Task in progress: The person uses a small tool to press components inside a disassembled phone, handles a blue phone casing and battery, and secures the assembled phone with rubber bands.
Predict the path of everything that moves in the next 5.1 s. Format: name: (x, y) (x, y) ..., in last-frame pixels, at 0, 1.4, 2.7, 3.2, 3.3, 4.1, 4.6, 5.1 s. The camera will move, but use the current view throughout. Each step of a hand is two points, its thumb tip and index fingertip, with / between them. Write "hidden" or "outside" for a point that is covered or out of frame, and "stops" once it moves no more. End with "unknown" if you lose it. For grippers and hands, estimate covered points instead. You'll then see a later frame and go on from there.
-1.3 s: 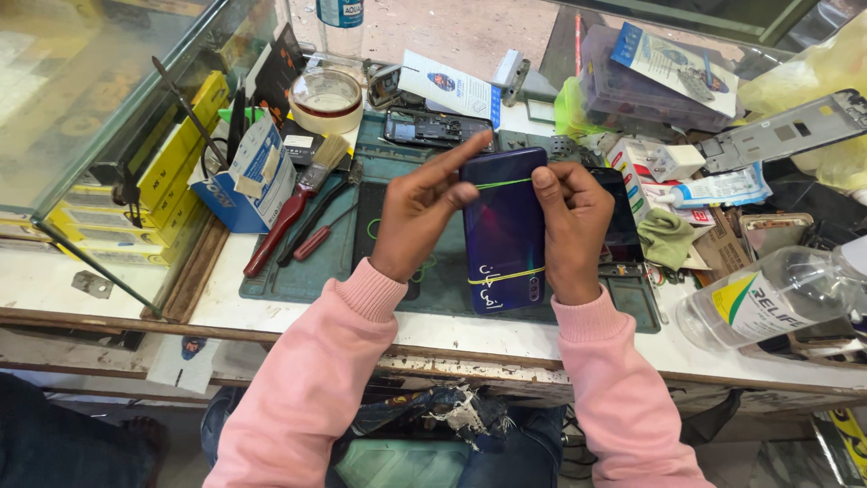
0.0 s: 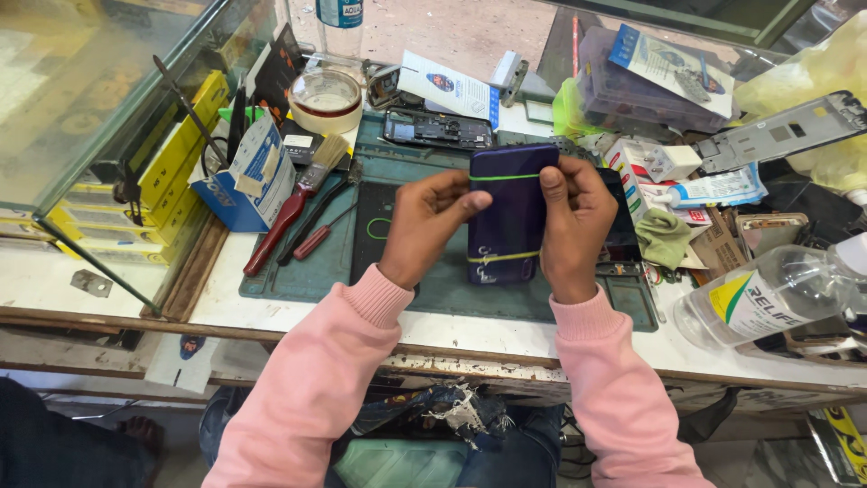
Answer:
blue phone wrapped with rubber bands: (508, 217) (494, 231) stops
left hand: (483, 195)/(483, 172) (485, 185)/(479, 190) (498, 170)/(498, 155) (478, 192)/(452, 115) (469, 191)/(464, 134) (457, 169)/(466, 153) (467, 184)/(472, 173) (469, 179)/(465, 156)
right hand: (549, 169)/(548, 162) (552, 153)/(536, 193) (525, 197)/(520, 147) (534, 176)/(529, 151) (537, 176)/(532, 152) (540, 176)/(534, 154) (535, 179)/(539, 156) (528, 192)/(532, 155)

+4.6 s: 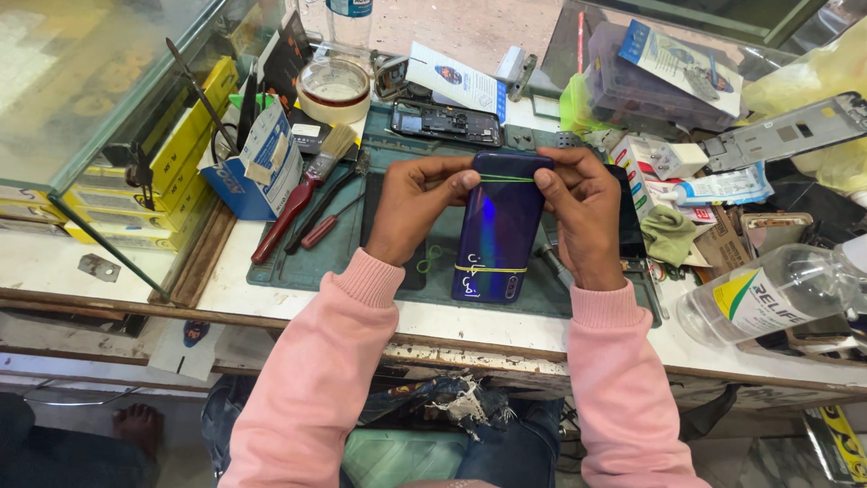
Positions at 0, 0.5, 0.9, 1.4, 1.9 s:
left hand: (471, 179)/(476, 168) (473, 173)/(470, 151) (474, 176)/(475, 154) (502, 194)/(495, 143) (489, 164)/(494, 145)

